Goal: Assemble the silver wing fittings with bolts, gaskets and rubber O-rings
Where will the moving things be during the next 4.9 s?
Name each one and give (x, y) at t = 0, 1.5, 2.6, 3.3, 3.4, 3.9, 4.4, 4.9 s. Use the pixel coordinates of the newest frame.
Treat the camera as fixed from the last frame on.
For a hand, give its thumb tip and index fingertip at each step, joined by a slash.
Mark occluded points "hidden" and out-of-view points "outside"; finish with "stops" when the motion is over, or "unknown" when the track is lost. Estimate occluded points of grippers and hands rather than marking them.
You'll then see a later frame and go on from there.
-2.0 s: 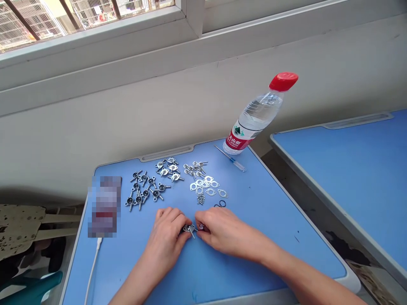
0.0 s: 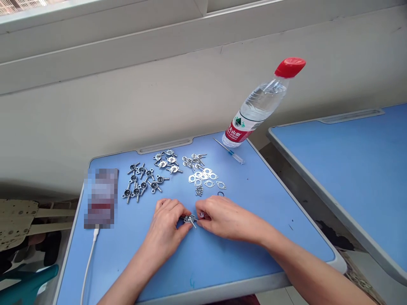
small clear-handled screwdriver: (202, 214) (202, 215) (202, 217) (207, 217) (206, 222) (204, 230) (208, 219) (205, 220)
right hand: (205, 220)/(206, 225) (202, 220)/(206, 224) (204, 219)/(208, 226) (207, 221)/(209, 227) (206, 227)/(209, 232) (204, 229)/(214, 237) (208, 220)/(213, 231) (205, 217)/(211, 227)

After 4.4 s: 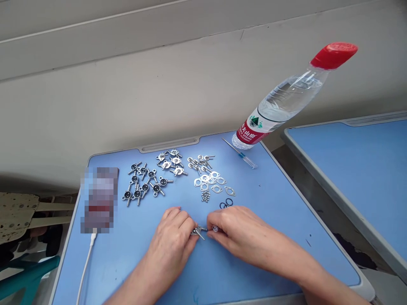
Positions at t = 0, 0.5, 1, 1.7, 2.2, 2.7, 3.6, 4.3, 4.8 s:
small clear-handled screwdriver: (215, 229) (211, 229) (210, 231) (226, 199) (218, 192) (214, 191) (208, 222) (204, 222) (207, 217)
tiny silver bolt: hidden hidden hidden hidden hidden (206, 192) (196, 224) (195, 228) hidden
right hand: (214, 230)/(221, 243) (212, 226)/(218, 238) (212, 228)/(218, 240) (224, 200)/(222, 209) (220, 193)/(209, 196) (215, 192)/(210, 197) (207, 222)/(196, 234) (203, 225)/(200, 234) (204, 223)/(204, 231)

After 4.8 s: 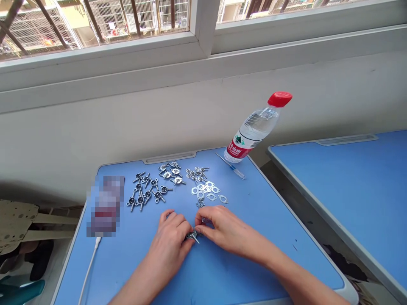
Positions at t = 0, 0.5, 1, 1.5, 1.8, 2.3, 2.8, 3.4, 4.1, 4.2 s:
small clear-handled screwdriver: (203, 220) (208, 206) (206, 214) (205, 218) (205, 218) (204, 222) (202, 227) (198, 227) hidden hidden
right hand: (201, 226)/(201, 234) (203, 207)/(200, 218) (199, 212)/(205, 228) (198, 217)/(203, 231) (199, 216)/(203, 231) (199, 220)/(200, 233) (208, 225)/(188, 225) (208, 230)/(192, 233) (201, 225)/(189, 228) (201, 223)/(192, 225)

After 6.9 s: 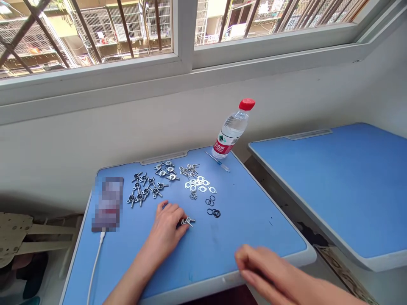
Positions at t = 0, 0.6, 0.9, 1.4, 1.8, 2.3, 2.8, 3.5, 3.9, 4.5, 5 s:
small clear-handled screwdriver: hidden (197, 202) (199, 207) (196, 207) (196, 209) (191, 213) stops
right hand: (236, 258)/(243, 268) (197, 199)/(198, 204) (199, 202)/(198, 210) (197, 205)/(196, 211) (197, 207)/(197, 214) (194, 212)/(186, 212) (194, 209)/(186, 208) (195, 210)/(182, 207) (196, 210)/(184, 206) (196, 211)/(190, 208) (196, 212)/(185, 209)

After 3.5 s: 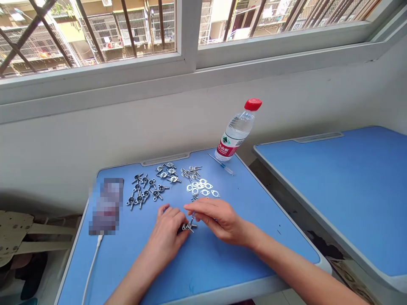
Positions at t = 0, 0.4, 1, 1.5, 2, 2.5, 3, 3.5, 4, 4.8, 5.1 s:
right hand: (197, 214)/(183, 211) (197, 215)/(185, 210) (198, 216)/(191, 213) (198, 216)/(186, 213) (194, 219)/(196, 222) (195, 219)/(196, 221) (197, 217)/(192, 216) (200, 216)/(187, 210) (193, 214)/(194, 217) (194, 212)/(185, 210) (192, 214)/(187, 214)

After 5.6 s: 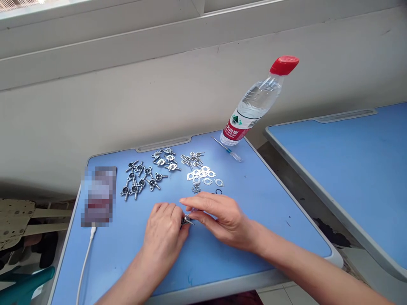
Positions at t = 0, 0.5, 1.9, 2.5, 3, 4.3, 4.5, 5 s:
small clear-handled screwdriver: (194, 210) (198, 209) (188, 203) (203, 195) (206, 193) (216, 183) stops
left hand: (177, 219)/(184, 225) (179, 218)/(181, 227) (178, 235)/(172, 238) (177, 217)/(186, 217) (178, 217)/(185, 220) (175, 221)/(180, 217) (177, 219)/(183, 220) (177, 219)/(183, 221)
right hand: (195, 211)/(181, 205) (191, 215)/(193, 216) (194, 203)/(191, 204) (206, 193)/(204, 196) (210, 192)/(207, 196) (219, 181)/(216, 182) stops

